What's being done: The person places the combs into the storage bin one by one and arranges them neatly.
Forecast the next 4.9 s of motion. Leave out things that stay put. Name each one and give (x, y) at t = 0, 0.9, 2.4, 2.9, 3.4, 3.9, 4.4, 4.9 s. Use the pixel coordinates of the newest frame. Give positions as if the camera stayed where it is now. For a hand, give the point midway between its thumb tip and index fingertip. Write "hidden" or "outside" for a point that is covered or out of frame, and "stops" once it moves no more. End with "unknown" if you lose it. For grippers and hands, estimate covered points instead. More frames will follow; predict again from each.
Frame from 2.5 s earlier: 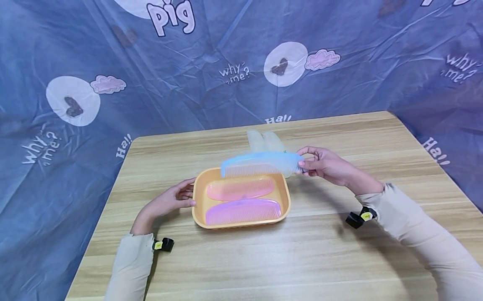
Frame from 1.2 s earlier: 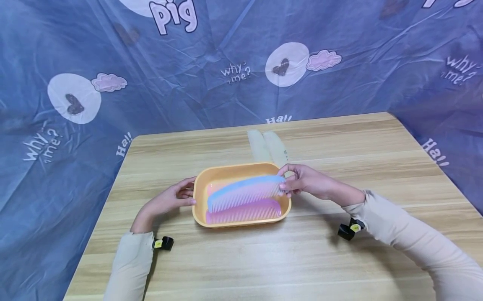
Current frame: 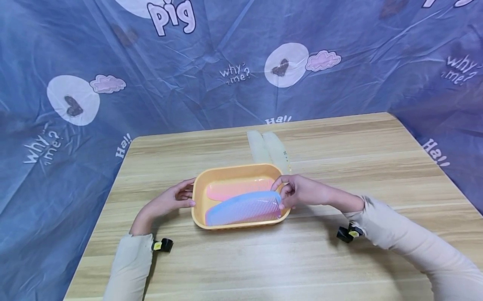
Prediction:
right hand: (281, 202) (284, 197) (290, 163) (290, 149) (288, 137) (288, 131) (286, 131) (286, 136)

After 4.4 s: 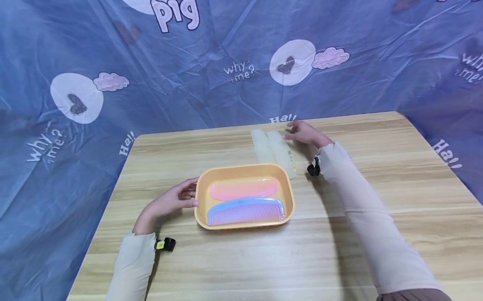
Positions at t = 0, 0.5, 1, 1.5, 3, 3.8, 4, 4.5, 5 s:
translucent cream comb with printed markings: (281, 153) (281, 153) (281, 153) (282, 153) (291, 152) (297, 145) (298, 143) (302, 131) (292, 143)
right hand: (291, 130) (291, 135) (287, 136) (285, 137) (292, 134) (312, 121) (315, 120) (328, 111) (320, 121)

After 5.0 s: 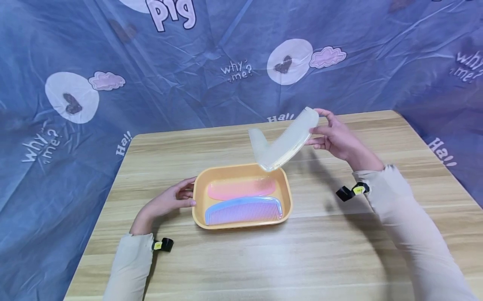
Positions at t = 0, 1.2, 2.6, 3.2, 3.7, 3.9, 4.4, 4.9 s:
translucent cream comb with printed markings: (290, 142) (274, 168) (277, 176) (263, 180) (255, 180) (251, 179) (244, 188) (244, 188)
right hand: (318, 120) (297, 152) (305, 161) (296, 170) (288, 173) (284, 173) (282, 174) (286, 166)

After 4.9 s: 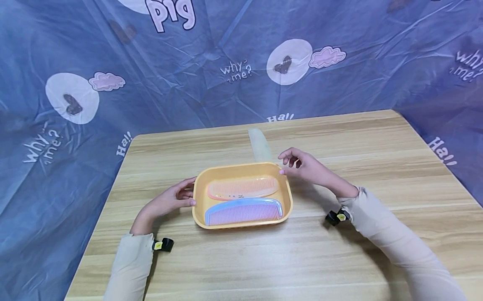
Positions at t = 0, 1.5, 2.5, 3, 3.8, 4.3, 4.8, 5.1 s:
right hand: (286, 166) (272, 146) (269, 133) stops

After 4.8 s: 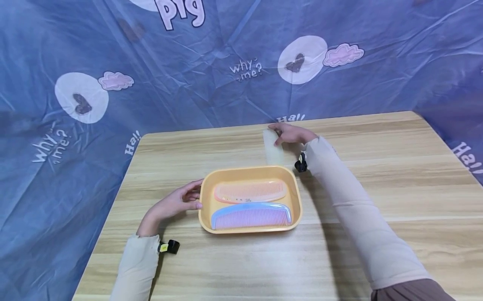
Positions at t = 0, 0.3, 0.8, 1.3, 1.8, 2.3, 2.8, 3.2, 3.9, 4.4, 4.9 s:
plain translucent cream comb: (274, 150) (275, 150) (279, 150) (281, 151) (287, 150) (293, 148) (297, 147) (299, 145) (295, 139) (287, 156) (277, 174)
right hand: (277, 135) (277, 135) (281, 134) (283, 134) (295, 130) (304, 128) (312, 123) (320, 121) (331, 120) (325, 138) (315, 158)

